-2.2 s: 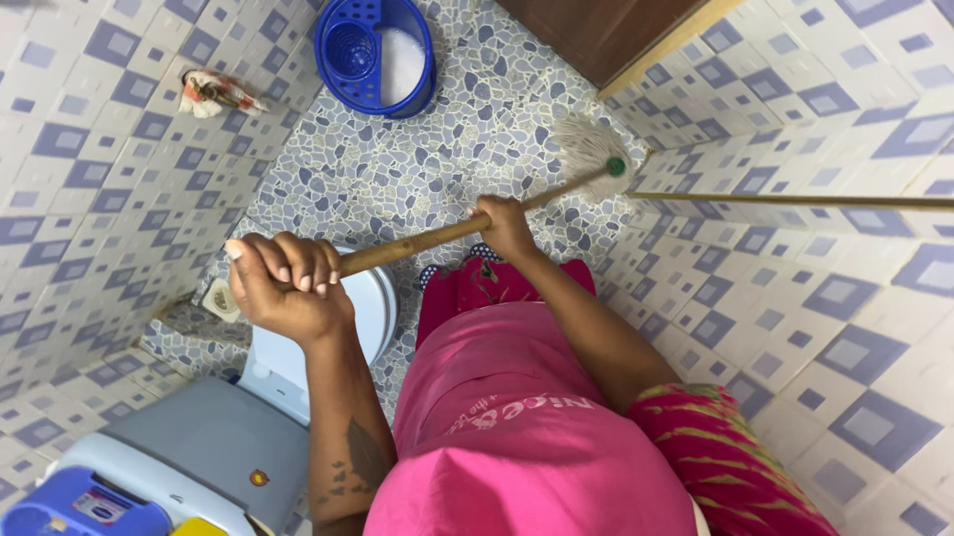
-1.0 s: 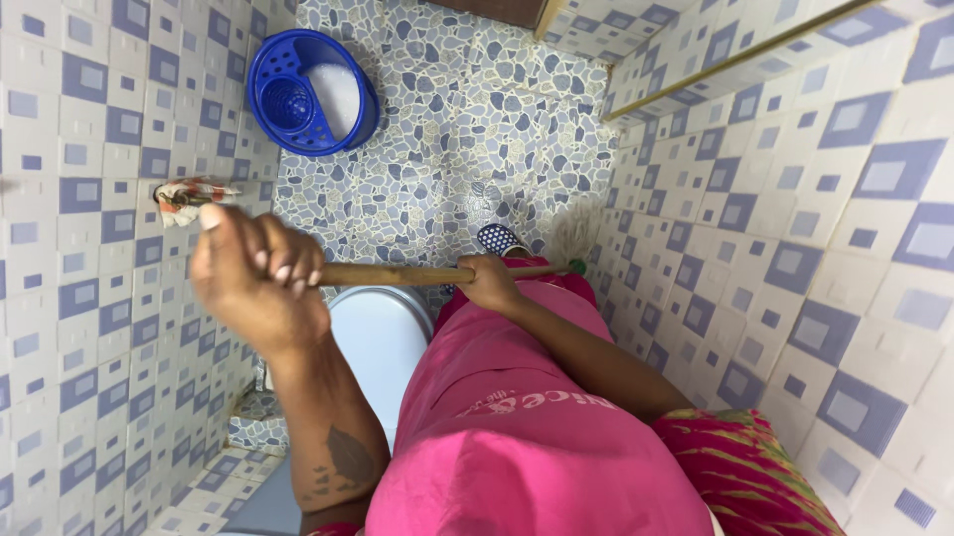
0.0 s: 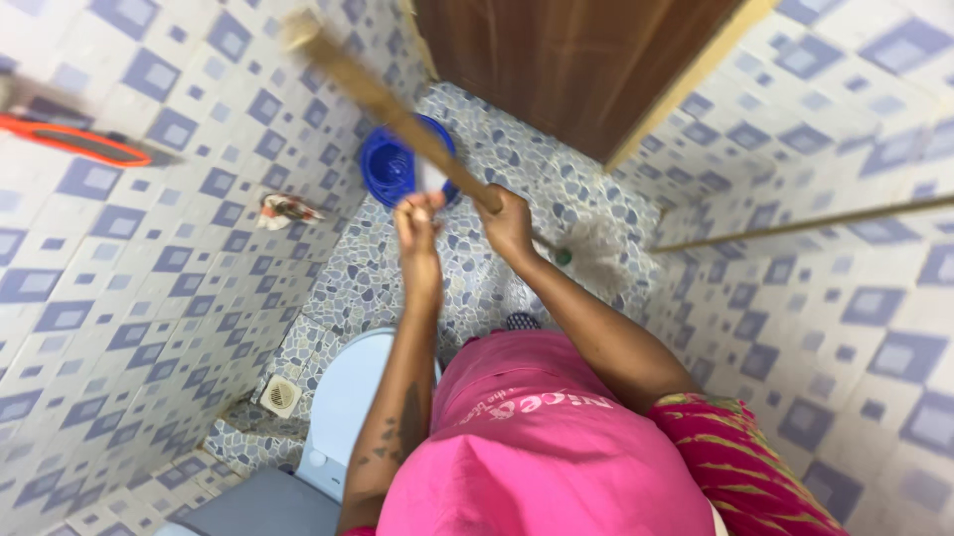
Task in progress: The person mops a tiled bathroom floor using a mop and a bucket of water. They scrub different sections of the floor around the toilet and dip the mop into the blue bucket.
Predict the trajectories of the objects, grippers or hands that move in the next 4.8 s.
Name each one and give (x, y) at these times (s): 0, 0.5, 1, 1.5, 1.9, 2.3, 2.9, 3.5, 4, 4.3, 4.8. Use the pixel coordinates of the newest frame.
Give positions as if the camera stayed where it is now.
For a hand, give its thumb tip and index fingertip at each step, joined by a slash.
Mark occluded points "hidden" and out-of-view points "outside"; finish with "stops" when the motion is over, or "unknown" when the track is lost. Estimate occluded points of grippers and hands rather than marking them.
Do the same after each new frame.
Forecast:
wooden-handled string mop: (470, 185) (424, 156) (316, 115) (255, 55) outside (211, 1) outside (221, 7) outside outside (222, 4)
left hand: (414, 202)/(431, 200) (448, 221)/(424, 199) (330, 119)/(316, 107) outside outside outside outside outside (153, 6)/(160, 4) (154, 12)/(161, 1) (166, 17)/(191, 17)
right hand: (474, 199)/(479, 205) (389, 152)/(416, 174) (267, 51)/(250, 22) (263, 52)/(243, 32) outside outside outside outside outside outside outside

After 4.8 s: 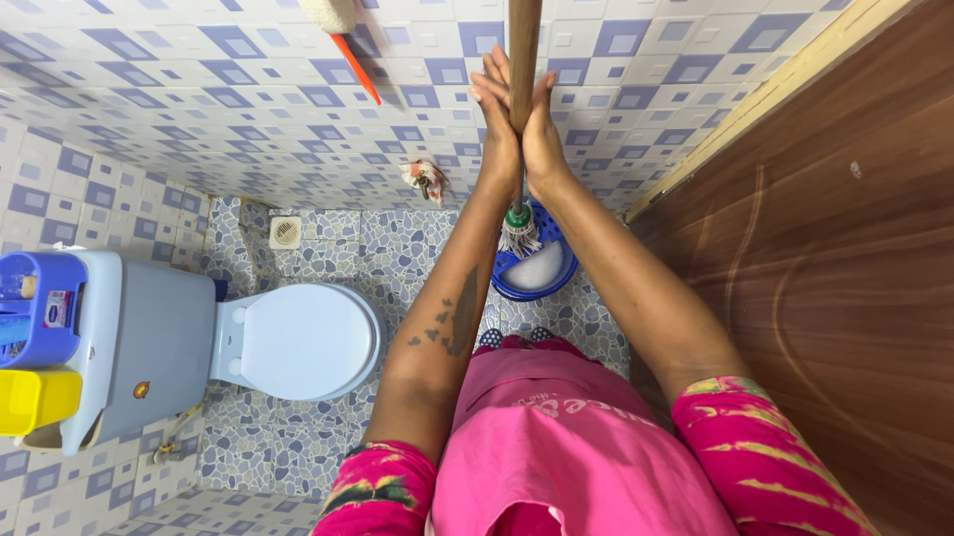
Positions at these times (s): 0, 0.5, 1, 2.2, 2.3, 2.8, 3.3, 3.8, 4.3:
wooden-handled string mop: (519, 131) (520, 135) (511, 130) (532, 134) (528, 133) (513, 143) (519, 132) (541, 137) (544, 117)
left hand: (479, 99)/(506, 87) (487, 113)/(507, 99) (470, 114)/(468, 94) (548, 178)/(543, 162) (538, 171)/(543, 164) (502, 149)/(520, 148) (536, 165)/(517, 147) (550, 147)/(547, 155) (553, 137)/(554, 130)
right hand: (555, 83)/(493, 56) (549, 99)/(496, 89) (536, 112)/(490, 115) (495, 100)/(507, 134) (485, 104)/(503, 137) (464, 141)/(506, 165) (477, 110)/(490, 147) (499, 132)/(535, 156) (505, 113)/(536, 141)

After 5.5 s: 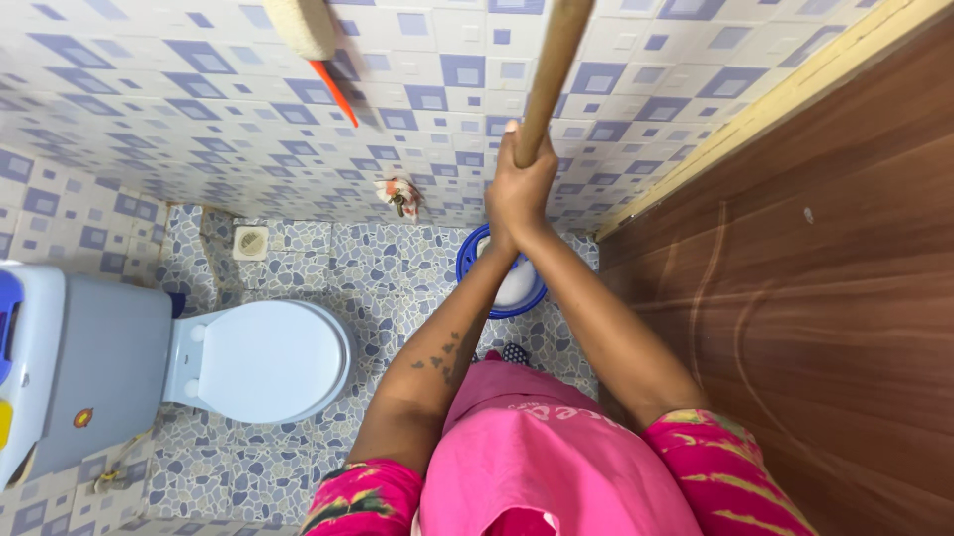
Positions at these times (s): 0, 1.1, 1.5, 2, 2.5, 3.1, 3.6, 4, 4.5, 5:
wooden-handled string mop: (526, 153) (525, 136) (521, 132) (538, 131) (547, 149) (522, 154) (513, 155) (523, 145) (523, 129) (502, 163)
left hand: (530, 176)/(524, 173) (537, 168)/(530, 156) (529, 157)/(526, 148) (534, 151)/(532, 147) (552, 176)/(543, 165) (538, 181)/(530, 176) (527, 171)/(518, 149) (526, 162)/(527, 152) (519, 145)/(519, 146) (517, 185)/(506, 181)
right hand: (504, 129)/(506, 153) (474, 124)/(503, 151) (481, 104)/(510, 144) (498, 98)/(525, 131) (516, 124)/(528, 161) (484, 133)/(501, 174) (462, 149)/(490, 180) (477, 133)/(514, 161) (482, 107)/(508, 134) (472, 135)/(482, 168)

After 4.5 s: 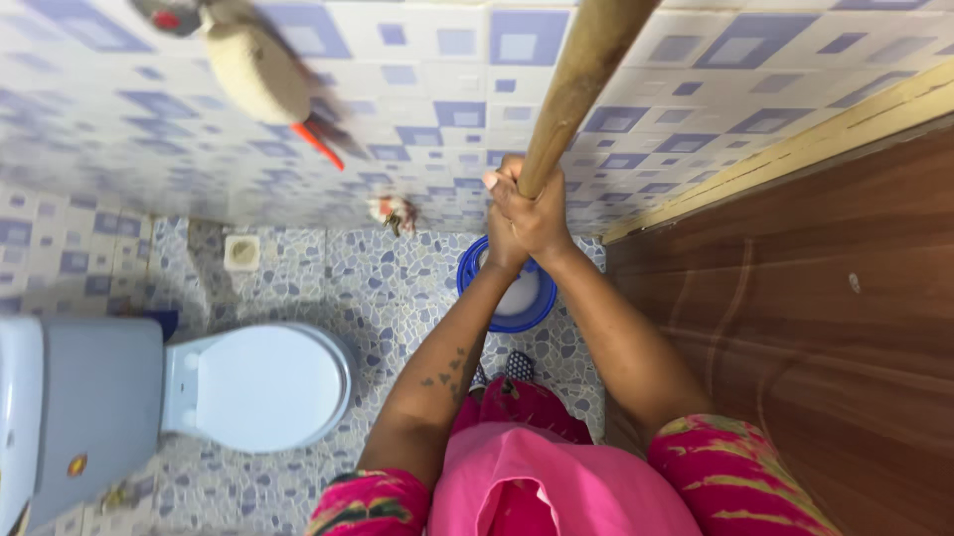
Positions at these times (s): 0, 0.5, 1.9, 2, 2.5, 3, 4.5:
wooden-handled string mop: (532, 182) (509, 221) (530, 185) (534, 177) (541, 221) (544, 210) (564, 199)
left hand: (527, 189)/(527, 186) (524, 229)/(512, 221) (543, 192)/(528, 173) (541, 200)/(533, 184) (539, 233)/(526, 228) (555, 225)/(546, 220) (580, 210)/(558, 224)
right hand: (486, 176)/(517, 202) (476, 218)/(489, 252) (493, 163)/(500, 193) (495, 163)/(510, 197) (509, 206)/(515, 257) (496, 205)/(520, 251) (665, 150)/(578, 154)

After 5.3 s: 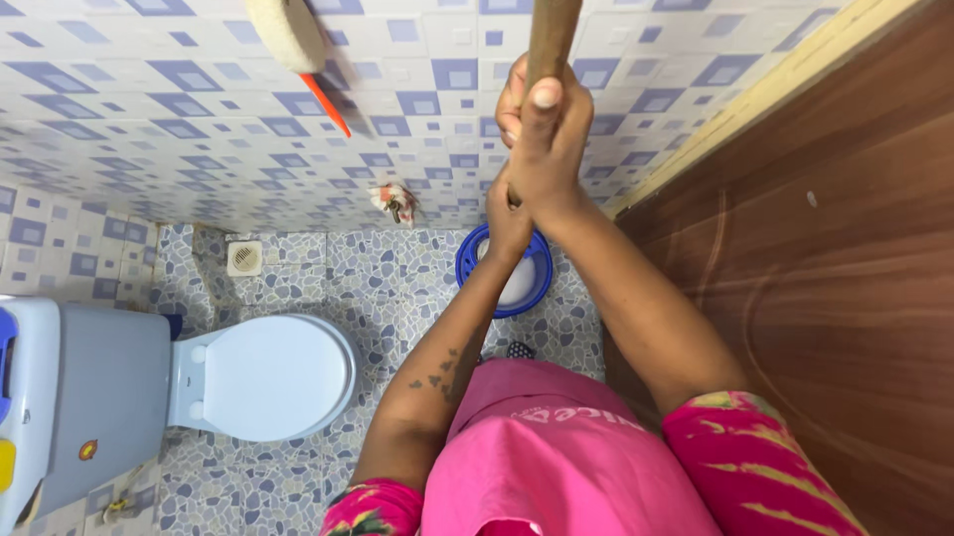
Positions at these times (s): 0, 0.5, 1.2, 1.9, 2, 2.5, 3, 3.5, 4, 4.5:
wooden-handled string mop: (526, 164) (520, 163) (555, 146) (562, 199) (562, 195) (557, 183) (563, 190) (550, 184) (557, 188) (576, 203)
left hand: (543, 180)/(531, 164) (541, 172)/(533, 192) (564, 160)/(554, 173) (531, 232)/(513, 199) (526, 243)/(508, 208) (494, 244)/(490, 223) (509, 251)/(506, 234) (552, 227)/(542, 204) (561, 231)/(551, 234) (576, 235)/(561, 237)
right hand: (551, 101)/(522, 113) (488, 97)/(514, 132) (541, 57)/(561, 93) (530, 181)/(545, 205) (542, 169)/(552, 200) (547, 152)/(551, 185) (544, 175)/(546, 200) (532, 172)/(544, 174) (541, 165)/(543, 204) (556, 172)/(559, 209)

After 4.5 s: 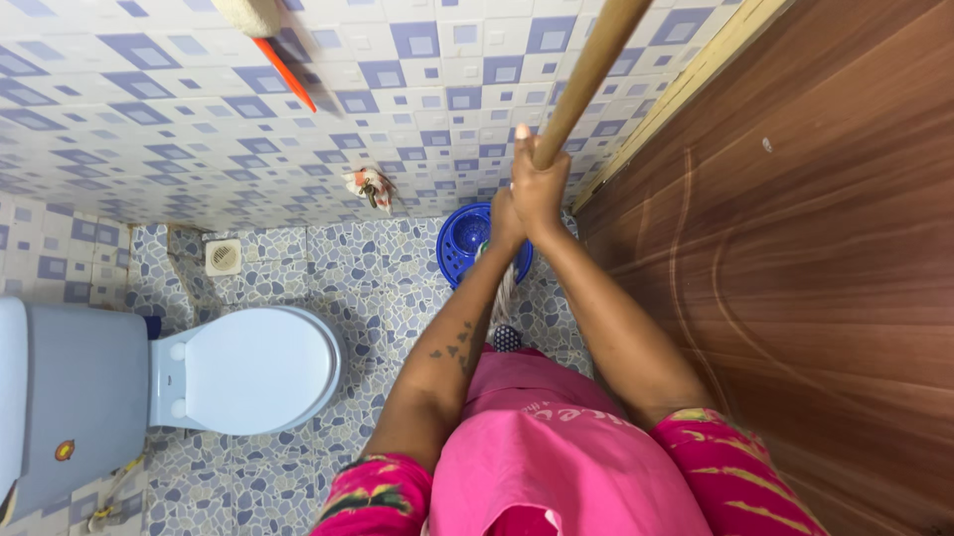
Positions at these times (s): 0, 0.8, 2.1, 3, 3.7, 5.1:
wooden-handled string mop: (543, 161) (506, 179) (391, 284) (241, 245) (194, 191) (131, 252)
left hand: (547, 197)/(533, 202) (520, 188)/(509, 203) (406, 258)/(407, 270) (318, 240)/(316, 239) (297, 204)/(296, 210) (197, 260)/(201, 266)
right hand: (517, 123)/(523, 162) (488, 93)/(499, 135) (499, 310)/(485, 315) (165, 243)/(237, 263) outside/(102, 115) (54, 190)/(114, 204)

